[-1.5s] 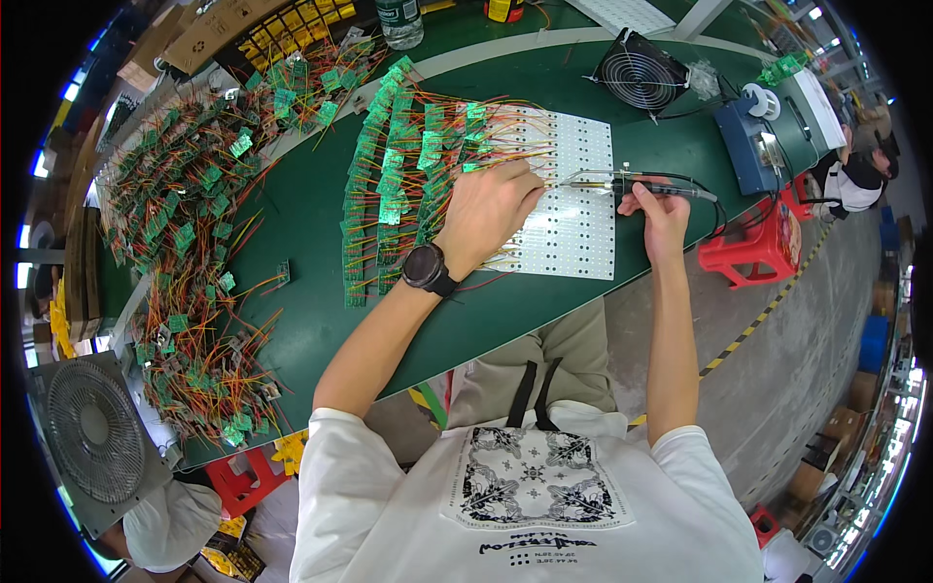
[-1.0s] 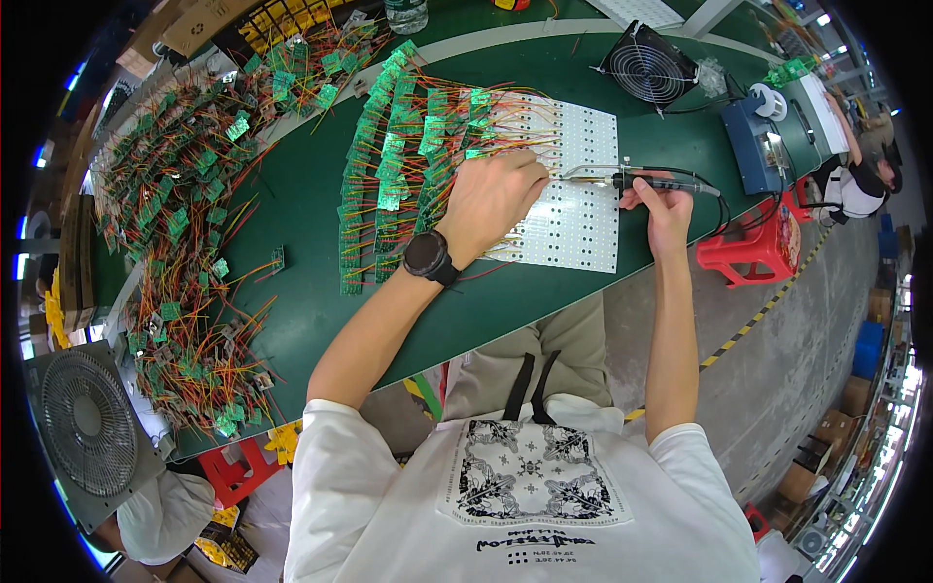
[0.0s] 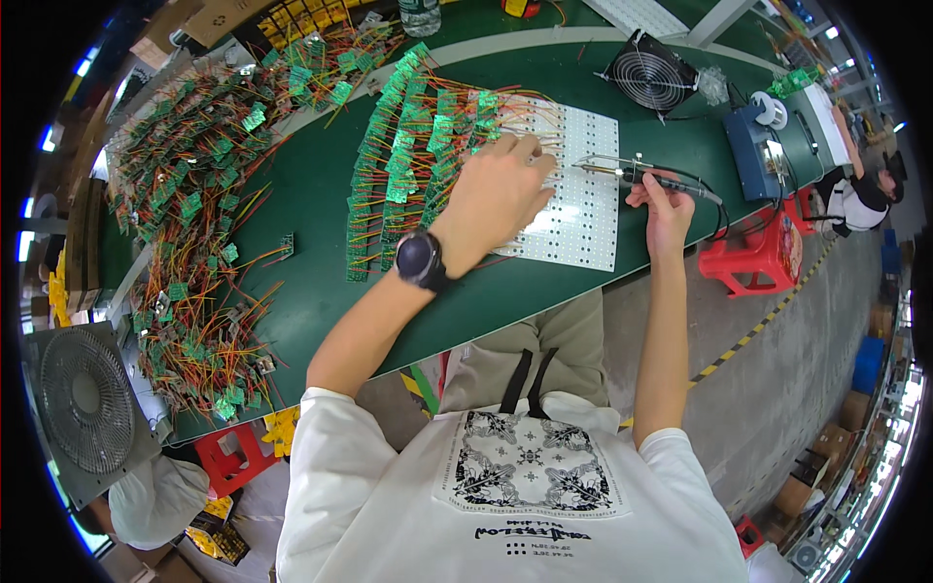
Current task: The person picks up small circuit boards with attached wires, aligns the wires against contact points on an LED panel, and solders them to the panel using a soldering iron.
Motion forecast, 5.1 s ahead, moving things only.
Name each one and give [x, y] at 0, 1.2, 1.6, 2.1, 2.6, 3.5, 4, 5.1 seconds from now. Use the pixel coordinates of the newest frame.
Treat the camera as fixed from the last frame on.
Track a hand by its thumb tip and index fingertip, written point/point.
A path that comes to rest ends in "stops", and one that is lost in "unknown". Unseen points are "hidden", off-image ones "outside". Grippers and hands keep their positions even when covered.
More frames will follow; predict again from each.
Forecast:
small green wired circuit board: [287, 245] [282, 238] [296, 242] [326, 270] [543, 286] hidden hidden hidden
left hand: [548, 188]/[546, 168] [286, 234]/[272, 246] [286, 242]/[284, 244] [305, 248]/[309, 248] [562, 240]/[558, 235] [549, 184]/[546, 181] [544, 185]/[541, 183] [557, 194]/[547, 186]

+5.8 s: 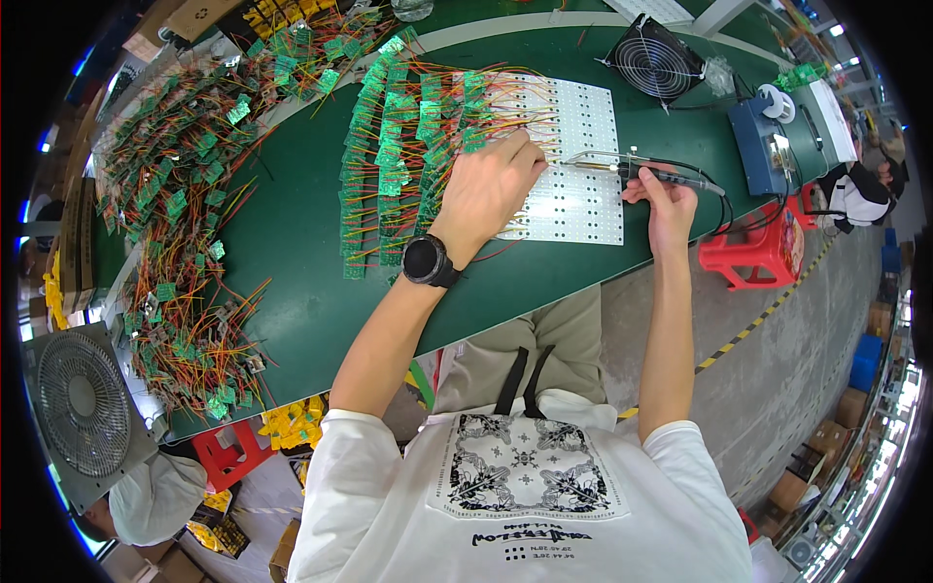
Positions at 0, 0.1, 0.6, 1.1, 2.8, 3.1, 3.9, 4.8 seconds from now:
small green wired circuit board: hidden hidden hidden hidden hidden hidden [300, 269] [276, 251]
left hand: [542, 170]/[535, 165] [540, 167]/[534, 162] [543, 166]/[536, 161] [543, 166]/[536, 163] [222, 273]/[210, 275] [235, 271]/[227, 278] [305, 298]/[292, 302] [278, 306]/[222, 280]

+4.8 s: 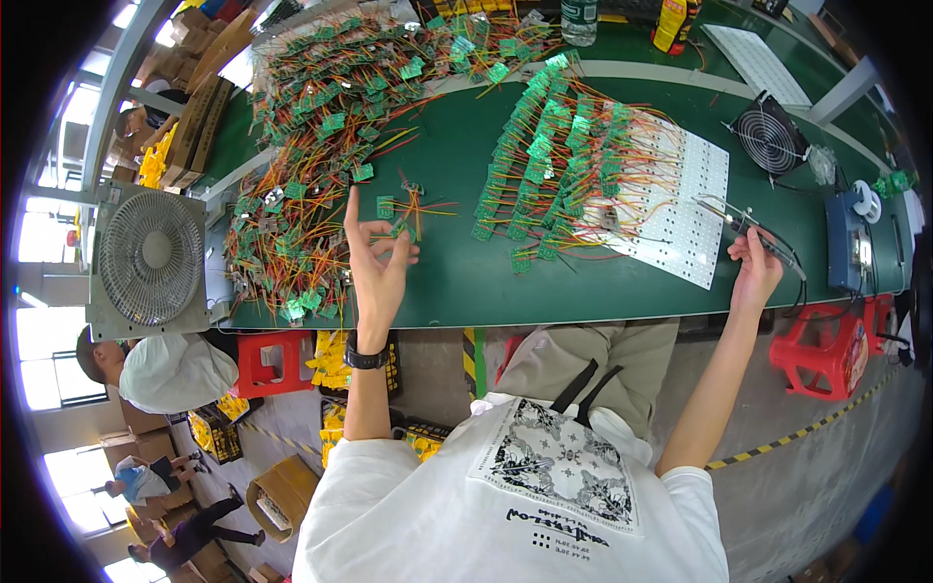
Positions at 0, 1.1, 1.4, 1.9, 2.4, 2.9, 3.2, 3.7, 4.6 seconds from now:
small green wired circuit board: [397, 229] [547, 225] hidden hidden hidden hidden hidden hidden hidden
left hand: [405, 237]/[362, 196] [546, 206]/[554, 197] [657, 183]/[667, 185] [662, 211]/[657, 210] [655, 212]/[656, 208] [654, 212]/[656, 208] [654, 213]/[655, 208] [675, 215]/[672, 206] [657, 215]/[655, 211]

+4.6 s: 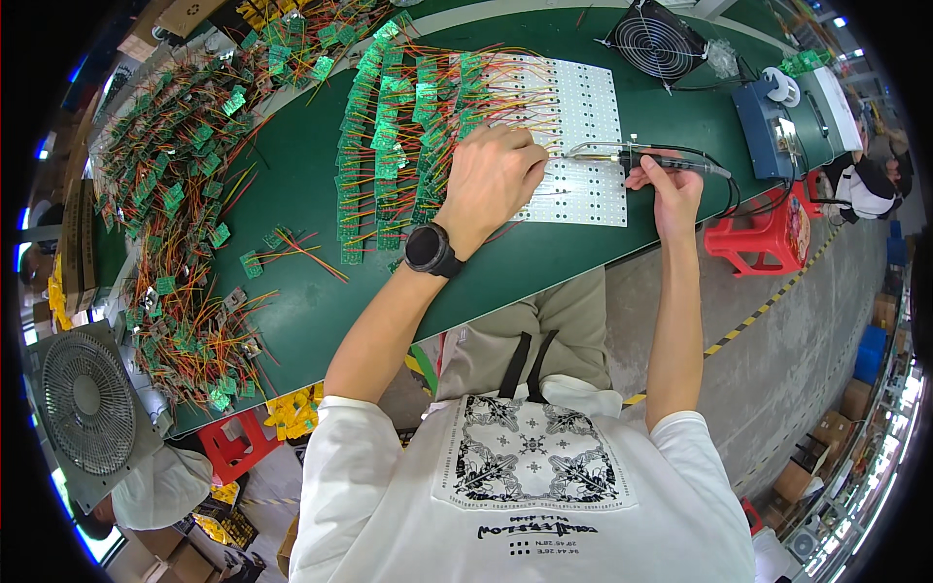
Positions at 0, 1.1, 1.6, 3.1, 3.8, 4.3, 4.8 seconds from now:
small green wired circuit board: [251, 264] [251, 264] hidden [528, 165] hidden hidden hidden
left hand: [542, 163]/[539, 159] [534, 165]/[532, 157] [260, 250]/[250, 228] [544, 154]/[545, 151] [534, 173]/[532, 169] stops

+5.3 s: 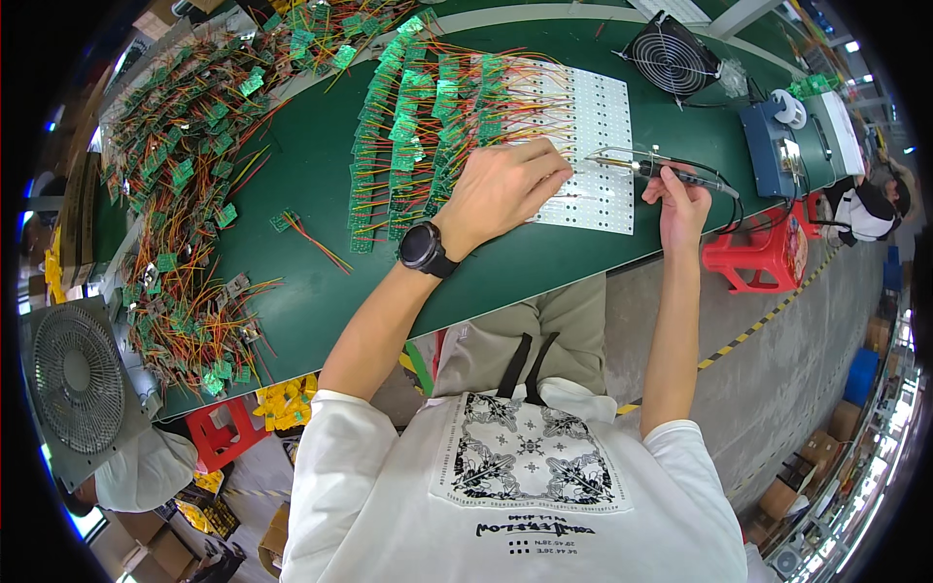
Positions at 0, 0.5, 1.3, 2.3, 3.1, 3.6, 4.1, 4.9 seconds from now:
small green wired circuit board: [281, 222] [281, 222] [281, 222] [281, 222] [281, 217] [280, 291] [293, 285] hidden
left hand: [565, 177]/[562, 169] [566, 193]/[552, 189] [549, 181]/[542, 176] [548, 183]/[541, 177] [287, 219]/[273, 206] [286, 295]/[281, 278] [273, 320]/[275, 297] [553, 186]/[550, 183]

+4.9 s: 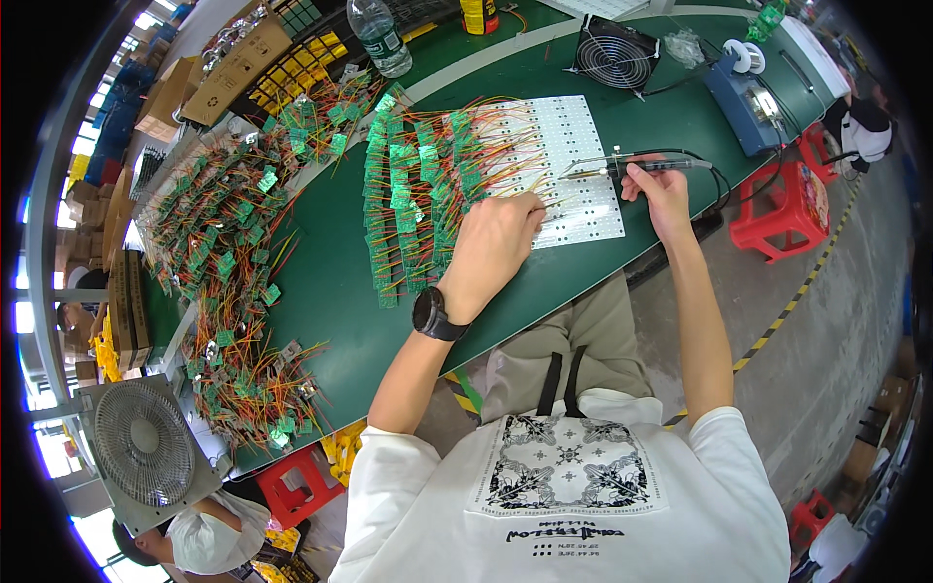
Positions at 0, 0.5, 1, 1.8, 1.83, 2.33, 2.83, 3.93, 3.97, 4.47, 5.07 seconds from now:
small green wired circuit board: [271, 294] [271, 294] [271, 294] [271, 294] [271, 294] [271, 294] [271, 294] [271, 294] [271, 294] [270, 296] [312, 337]
left hand: [536, 214]/[535, 212] [539, 218]/[540, 211] [537, 219]/[538, 213] [547, 222]/[549, 206] [549, 226]/[551, 209] [543, 223]/[542, 215] [537, 223]/[537, 217] [533, 224]/[532, 215] [533, 224]/[532, 215] [267, 302]/[272, 314] [305, 332]/[303, 329]

